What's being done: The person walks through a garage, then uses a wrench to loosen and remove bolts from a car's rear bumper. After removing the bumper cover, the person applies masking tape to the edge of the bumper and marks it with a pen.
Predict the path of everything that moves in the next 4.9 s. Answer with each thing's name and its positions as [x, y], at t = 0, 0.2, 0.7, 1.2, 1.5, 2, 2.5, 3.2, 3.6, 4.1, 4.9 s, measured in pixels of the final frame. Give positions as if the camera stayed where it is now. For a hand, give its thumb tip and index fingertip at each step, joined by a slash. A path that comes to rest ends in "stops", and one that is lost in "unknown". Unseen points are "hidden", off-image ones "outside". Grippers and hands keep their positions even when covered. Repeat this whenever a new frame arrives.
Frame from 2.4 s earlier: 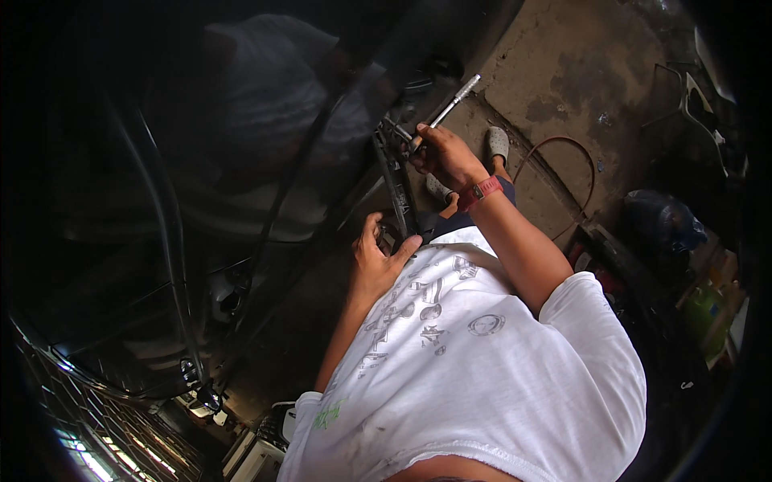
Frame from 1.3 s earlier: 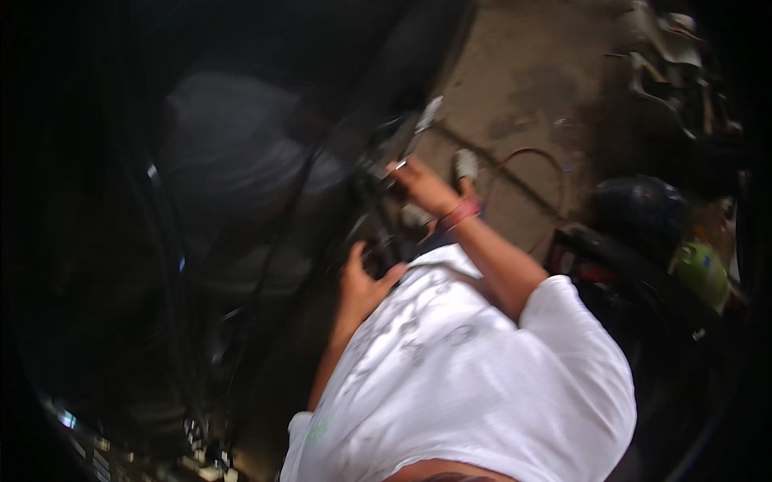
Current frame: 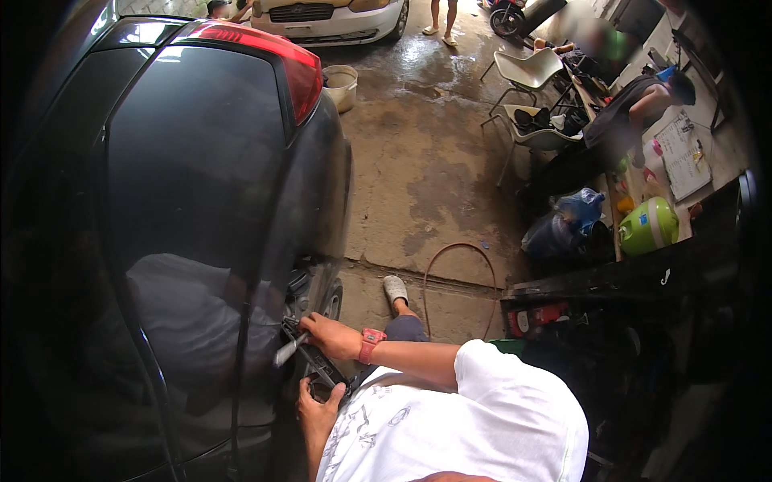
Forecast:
chrome ratchet wrench: [297, 342] [295, 320] [298, 295] [298, 336] [329, 290] [332, 296] [329, 296] [329, 282] [337, 288] [336, 289] [345, 268]
left hand: [344, 387]/[317, 380] [344, 386]/[317, 380] [346, 386]/[318, 375] [348, 387]/[315, 379] [347, 389]/[314, 383] [345, 390]/[318, 384] [345, 389]/[319, 383] [349, 390]/[320, 381] [347, 390]/[317, 380] [362, 281]/[358, 267] [352, 278]/[351, 270]
right hand: [305, 336]/[302, 324] [304, 331]/[302, 320] [307, 328]/[303, 319] [309, 330]/[306, 319] [321, 322]/[321, 315] [315, 318]/[315, 322] [315, 310]/[313, 316] [325, 274]/[317, 290] [329, 285]/[322, 301] [320, 299]/[324, 302] [334, 331]/[329, 328]

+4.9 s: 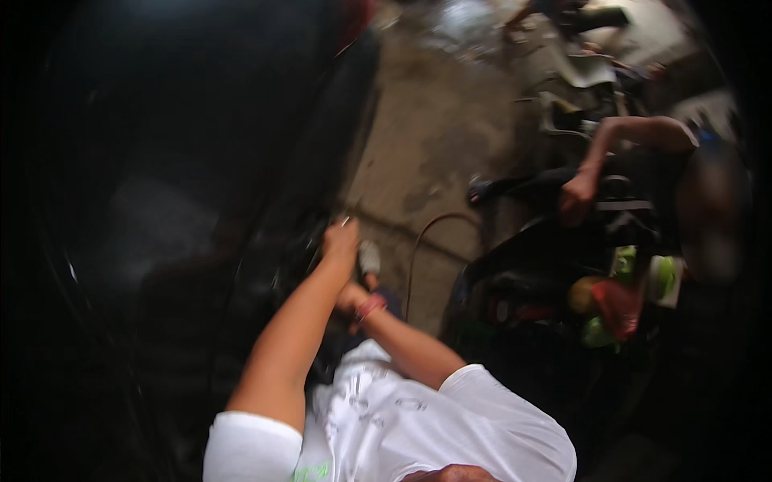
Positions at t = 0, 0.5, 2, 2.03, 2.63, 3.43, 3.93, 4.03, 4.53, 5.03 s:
chrome ratchet wrench: [344, 224] hidden [294, 297] [291, 307] [290, 287] [297, 275] [312, 242] [297, 283] [321, 250] [307, 261]
left hand: [350, 237]/[350, 228] [335, 236]/[334, 221] [309, 316]/[293, 301] [313, 325]/[291, 308] [324, 358]/[273, 334] [322, 355]/[283, 332] [320, 355]/[281, 330] [321, 354]/[284, 328] [323, 358]/[287, 334] [322, 358]/[287, 335]
right hand: [319, 291]/[313, 285] [293, 285]/[299, 274] [290, 282]/[287, 272] [292, 280]/[289, 273] [297, 292]/[294, 277] [298, 288]/[297, 276] [303, 281]/[301, 271] [305, 287]/[299, 278] [306, 284]/[307, 279] [307, 287]/[307, 281]

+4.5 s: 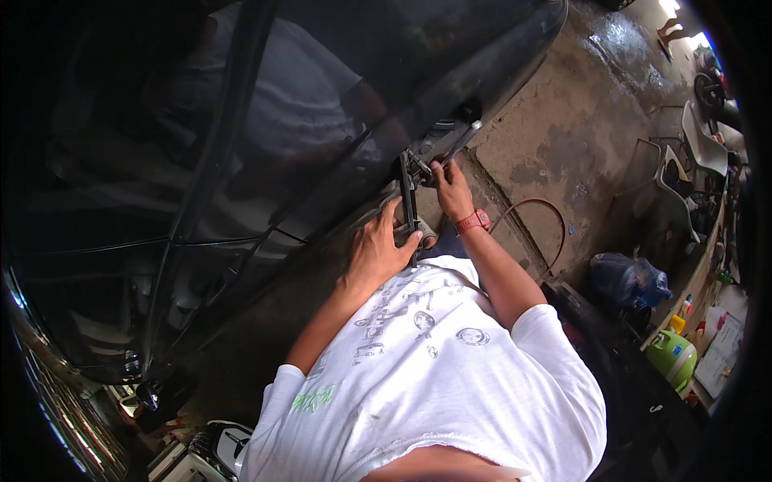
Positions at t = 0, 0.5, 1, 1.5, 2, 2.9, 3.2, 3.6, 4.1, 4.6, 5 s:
chrome ratchet wrench: [456, 147] [439, 150] [440, 163] [422, 180] [446, 150] [455, 152] [438, 163] [423, 183] [453, 157] [452, 153] [413, 174]
small dark socket: hidden hidden hidden [415, 196] [453, 161] [371, 228] [371, 230] [372, 231] stops
left hand: [418, 235]/[396, 197] [418, 234]/[396, 196] [432, 210]/[401, 161] [427, 184]/[422, 173] [446, 161]/[449, 142] [391, 217]/[384, 203] [391, 219]/[385, 203] [393, 221]/[387, 204] [393, 229]/[386, 214] stops
right hand: [428, 169]/[429, 167] [427, 172]/[429, 167] [424, 175]/[422, 165] [429, 185]/[423, 163] [439, 169]/[425, 168] [429, 175]/[428, 169] [425, 186]/[423, 173] [424, 184]/[424, 175] [427, 175]/[428, 171] [435, 160]/[427, 163] [423, 176]/[425, 162]

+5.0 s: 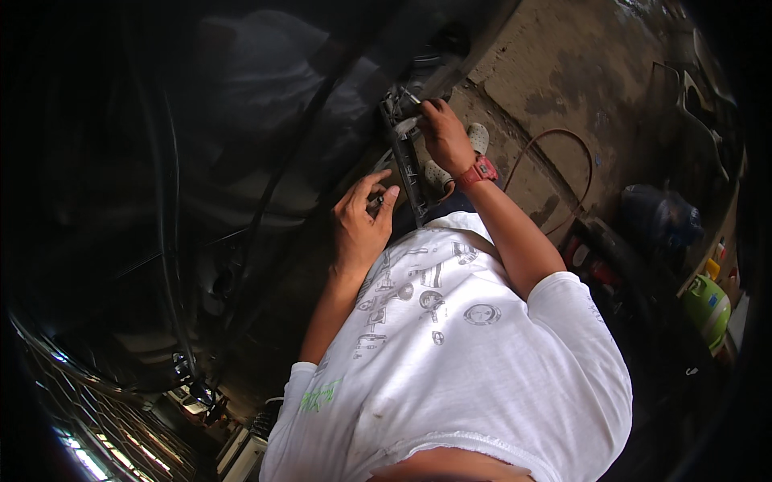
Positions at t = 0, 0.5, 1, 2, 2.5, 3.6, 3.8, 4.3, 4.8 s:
chrome ratchet wrench: [413, 123] [449, 93] [405, 138] [440, 79] [408, 128] [403, 132] [405, 132] [403, 135] [400, 139]
small dark socket: [375, 201] [372, 199] [372, 196] [380, 197] [390, 157] [388, 161] [388, 161] [388, 171] [383, 173]
left hand: [395, 188]/[387, 172] [393, 185]/[385, 169] [393, 183]/[385, 166] [400, 181]/[391, 164] [410, 135]/[393, 118] [394, 134]/[387, 125] [394, 135]/[388, 125] [394, 144]/[388, 133] [392, 148]/[385, 137]
right hand: [425, 123]/[423, 107] [426, 117]/[428, 104] [429, 136]/[417, 117] [417, 103]/[420, 99] [424, 129]/[414, 105] [395, 113]/[398, 115] stops

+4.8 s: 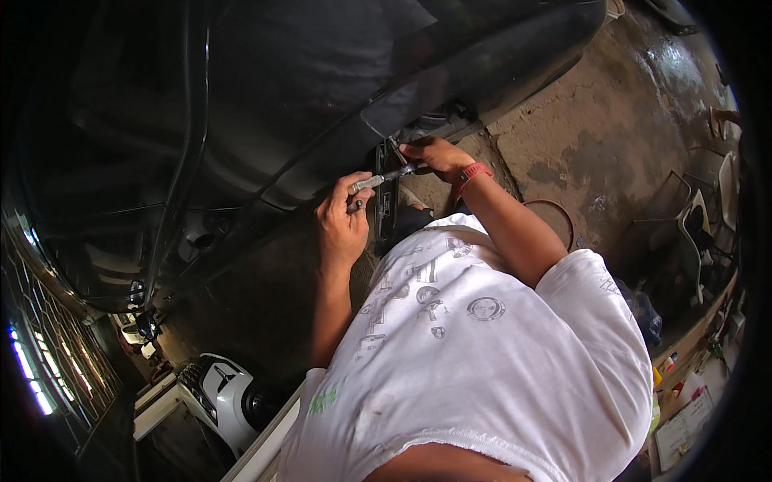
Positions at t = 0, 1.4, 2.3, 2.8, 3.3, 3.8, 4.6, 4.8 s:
small dark socket: [353, 206] [350, 203] [347, 210] [343, 210] [343, 213] stops
left hand: [368, 188]/[366, 178] [360, 182]/[360, 173] [359, 189]/[357, 181] [357, 192]/[355, 183] [355, 192]/[354, 184] [354, 193]/[352, 185] [350, 198]/[349, 187] [349, 198]/[349, 187]

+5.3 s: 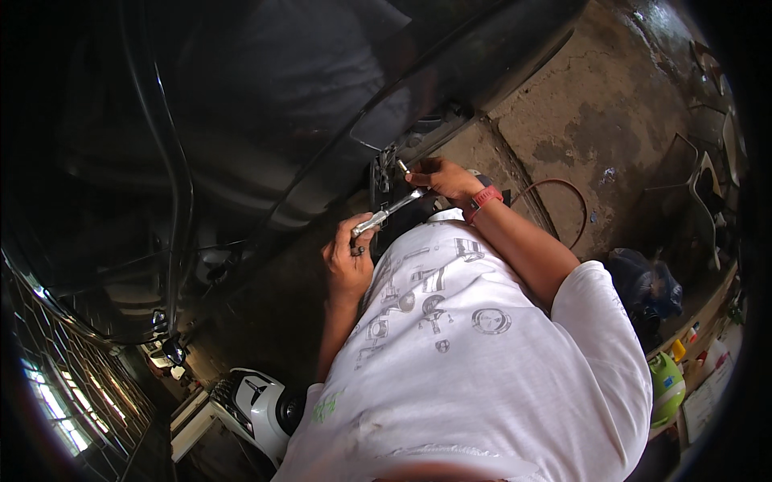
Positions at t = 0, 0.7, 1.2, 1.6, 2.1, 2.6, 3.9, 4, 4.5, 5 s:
chrome ratchet wrench: [387, 212] [402, 188] [394, 192] [396, 190] [395, 190] [396, 189] [395, 199] [395, 193] stops
small dark socket: [357, 249] [386, 213] [369, 222] [374, 217] [373, 217] [373, 219] [370, 232] [370, 225] stops
left hand: [370, 227]/[366, 217] [397, 198]/[391, 187] [381, 203]/[376, 193] [384, 199]/[378, 190] [381, 203]/[378, 191] [382, 203]/[377, 193] [381, 213]/[376, 204] [382, 209]/[377, 200] stops
right hand: [406, 177]/[409, 175] [409, 168]/[408, 162] [408, 165]/[408, 163] [404, 167]/[407, 164] [405, 165]/[410, 164] [406, 163]/[409, 161] [401, 171]/[407, 171] [401, 167]/[409, 167] [403, 163]/[408, 163] [405, 164]/[411, 159]

